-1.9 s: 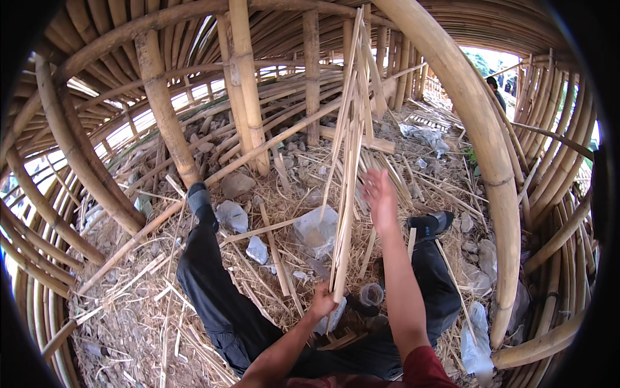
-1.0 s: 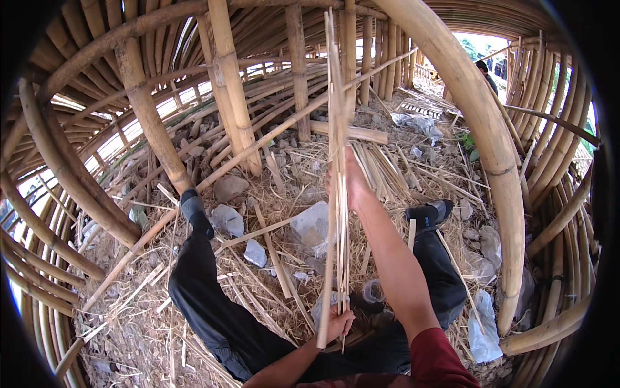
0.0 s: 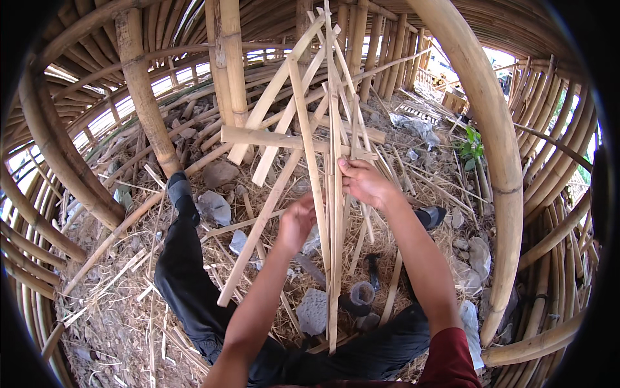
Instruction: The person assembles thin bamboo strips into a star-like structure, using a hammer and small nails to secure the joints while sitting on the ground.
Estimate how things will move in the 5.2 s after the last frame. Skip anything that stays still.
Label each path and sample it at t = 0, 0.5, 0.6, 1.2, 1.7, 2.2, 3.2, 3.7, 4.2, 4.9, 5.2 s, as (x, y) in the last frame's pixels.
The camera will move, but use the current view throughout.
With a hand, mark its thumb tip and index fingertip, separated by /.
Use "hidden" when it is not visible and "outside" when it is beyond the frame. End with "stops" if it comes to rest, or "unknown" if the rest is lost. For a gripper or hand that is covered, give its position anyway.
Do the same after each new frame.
star-shaped bamboo strip frame: (327, 155) (331, 155) (340, 152) (351, 149) (368, 147) (353, 157) (319, 195) (304, 202) (305, 215) (303, 229) (309, 229)
left hand: (311, 199)/(321, 192) (348, 225)/(340, 212) (356, 230)/(346, 212) (283, 200)/(299, 193) (280, 205)/(293, 201) (348, 228)/(348, 220) (321, 222)/(317, 226) (300, 220)/(298, 227) (285, 244)/(284, 244) (290, 234)/(278, 233) (299, 232)/(287, 235)
right hand: (339, 159)/(330, 166) (346, 162)/(331, 173) (353, 162)/(340, 173) (364, 164)/(349, 169) (368, 170)/(355, 173) (367, 165)/(352, 174) (323, 195)/(317, 202) (325, 200)/(326, 200) (338, 226)/(351, 215) (344, 238)/(346, 239) (353, 242)/(352, 246)

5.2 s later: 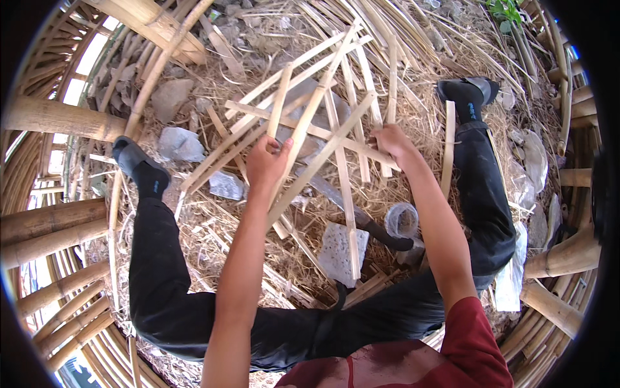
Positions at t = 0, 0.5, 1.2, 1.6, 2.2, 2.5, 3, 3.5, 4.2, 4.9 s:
star-shaped bamboo strip frame: (305, 129) (304, 129) (291, 132) (303, 129) (303, 126) (298, 129) (292, 125) (283, 125) (269, 124) (266, 135)
left hand: (291, 142)/(275, 149) (289, 146)/(269, 159) (281, 149)/(268, 159) (298, 144)/(275, 155) (294, 143)/(286, 156) (285, 139)/(287, 148) (269, 132)/(278, 147) (258, 134)/(269, 149) (236, 132)/(248, 158) (244, 145)/(250, 159)
right hand: (376, 133)/(375, 136) (393, 145)/(386, 150) (403, 205)/(406, 204) (411, 228)/(411, 226) (414, 228)/(415, 226) (407, 229)/(407, 226) (406, 229)/(406, 227) (407, 227)/(405, 221) (410, 214)/(408, 211) (418, 196)/(415, 194)

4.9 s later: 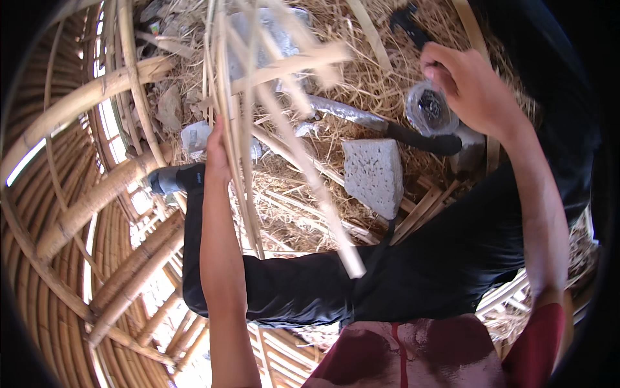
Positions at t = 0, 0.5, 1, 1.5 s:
star-shaped bamboo strip frame: (235, 89) (276, 71) (265, 71) (266, 76)
left hand: (219, 114)/(237, 119) (273, 94)/(277, 108) (277, 90)/(280, 103) (276, 91)/(287, 107)
right hand: (437, 71)/(431, 69) (385, 50)/(384, 47) (262, 57)/(262, 51) (258, 65)/(256, 60)

